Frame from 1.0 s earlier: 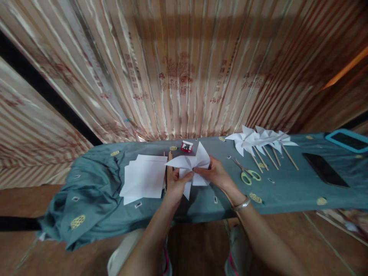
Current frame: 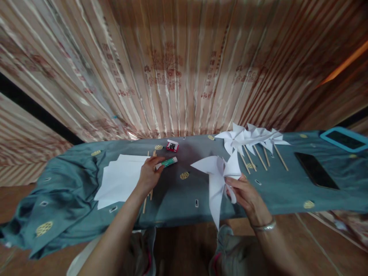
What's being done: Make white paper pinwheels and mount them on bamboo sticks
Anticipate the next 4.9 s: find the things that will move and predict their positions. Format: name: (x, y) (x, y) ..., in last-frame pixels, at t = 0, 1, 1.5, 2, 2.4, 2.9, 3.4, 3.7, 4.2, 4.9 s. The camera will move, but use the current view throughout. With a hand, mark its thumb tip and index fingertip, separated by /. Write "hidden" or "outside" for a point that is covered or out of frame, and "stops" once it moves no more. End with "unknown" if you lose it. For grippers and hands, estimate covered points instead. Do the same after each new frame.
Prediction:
white paper pinwheel: (223, 177) (201, 189) (197, 177) (199, 169) (198, 168) (199, 168) (197, 168) (200, 167) (211, 163) (208, 167)
bamboo stick: hidden hidden hidden hidden (152, 172) (152, 172) (152, 173) (153, 166) (166, 187) (173, 193)
left hand: (163, 165)/(165, 159) (147, 171)/(145, 161) (145, 175)/(144, 164) (152, 166)/(154, 161) (154, 161)/(157, 159) (155, 161)/(155, 155) (155, 159)/(156, 155) (156, 153)/(155, 151) (177, 166)/(180, 168) (182, 172)/(185, 172)
right hand: (223, 180)/(220, 169) (203, 189)/(202, 189) (198, 177)/(198, 173) (200, 169)/(201, 166) (199, 167)/(199, 162) (201, 168)/(201, 165) (198, 168)/(199, 165) (201, 167)/(203, 162) (211, 164)/(210, 163) (207, 166)/(209, 164)

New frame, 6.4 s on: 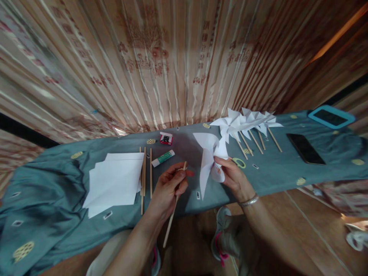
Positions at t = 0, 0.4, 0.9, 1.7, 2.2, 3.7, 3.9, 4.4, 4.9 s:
white paper pinwheel: (212, 159) (209, 160) (195, 174) (202, 212) (202, 210) (194, 183) (193, 176) (191, 173) (195, 171)
bamboo stick: (174, 204) (175, 200) (173, 202) (186, 203) (186, 202) hidden (175, 212) (177, 205) (179, 200)
left hand: (189, 171)/(188, 165) (190, 171)/(190, 169) (192, 176)/(189, 171) (204, 193)/(203, 192) (202, 190)/(202, 191) (194, 187)/(195, 185) (197, 183)/(192, 180) (198, 180)/(192, 174) (192, 173)/(189, 170)
right hand: (213, 159)/(214, 158) (211, 161)/(212, 160) (197, 176)/(197, 172) (221, 211)/(206, 196) (218, 210)/(205, 194) (200, 184)/(199, 187) (194, 178)/(195, 176) (193, 174)/(194, 171) (196, 172)/(196, 167)

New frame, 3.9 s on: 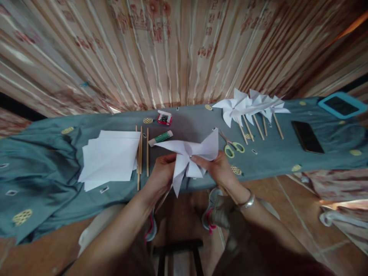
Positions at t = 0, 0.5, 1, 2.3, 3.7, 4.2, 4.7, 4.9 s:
white paper pinwheel: (190, 156) (188, 153) (192, 152) (192, 171) (196, 181) stops
bamboo stick: (170, 189) (172, 183) (175, 179) (177, 175) (181, 177) stops
left hand: (194, 163)/(189, 160) (195, 160)/(189, 154) (189, 153)/(186, 150) (190, 161)/(185, 159) (197, 169)/(197, 165) stops
right hand: (191, 158)/(192, 157) (190, 154)/(191, 152) (193, 153)/(194, 148) (201, 170)/(196, 167) (208, 179)/(201, 167) (204, 181)/(201, 169) (208, 180)/(200, 168) (206, 175)/(200, 168)

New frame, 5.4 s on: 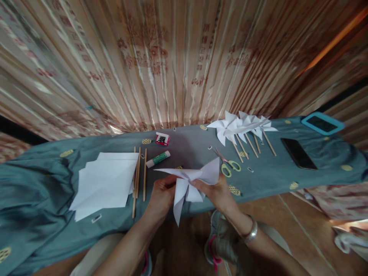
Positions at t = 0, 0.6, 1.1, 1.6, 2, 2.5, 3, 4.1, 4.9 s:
right hand: (189, 182)/(193, 183) (189, 180)/(190, 174) (189, 182)/(189, 179) (190, 183)/(189, 180) (189, 184)/(190, 182) (189, 183)/(190, 182) (189, 182)/(188, 181) stops

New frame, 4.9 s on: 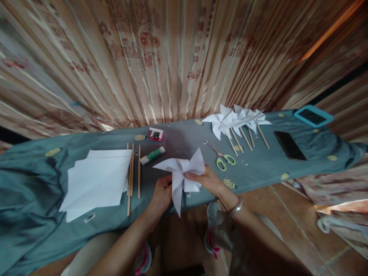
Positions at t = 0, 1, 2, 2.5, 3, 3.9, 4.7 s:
white paper pinwheel: (183, 174) (182, 177) (180, 175) (185, 170) (186, 170) (183, 168) (174, 154)
left hand: (186, 182)/(188, 182) (188, 184)/(187, 190) unknown
right hand: (185, 176)/(184, 174) (185, 179)/(186, 176) (182, 176)/(182, 175) (187, 172)/(186, 169) (188, 172)/(188, 171) (184, 170)/(183, 166) (196, 156)/(194, 152)

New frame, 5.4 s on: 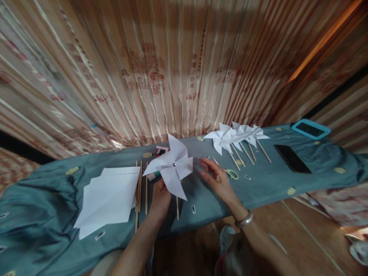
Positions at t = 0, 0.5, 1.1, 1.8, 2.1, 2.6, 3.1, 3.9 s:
white paper pinwheel: (174, 164) (193, 169) (199, 189) (198, 209) (200, 198) (198, 197) (196, 194) (195, 167)
bamboo stick: (177, 193) hidden hidden (173, 211) hidden hidden hidden (180, 195)
left hand: (181, 179)/(182, 178) (186, 180)/(191, 178) (187, 194)/(190, 203) (186, 209)/(191, 223) (188, 204)/(186, 216) (188, 206)/(181, 220) (188, 207)/(185, 221) (184, 196)/(184, 196)
right hand: (199, 172)/(198, 161) (197, 180)/(201, 154) (202, 190)/(199, 185) (205, 207)/(198, 201) (202, 197)/(202, 198) (198, 198)/(206, 201) (198, 195)/(202, 198) (204, 171)/(198, 163)

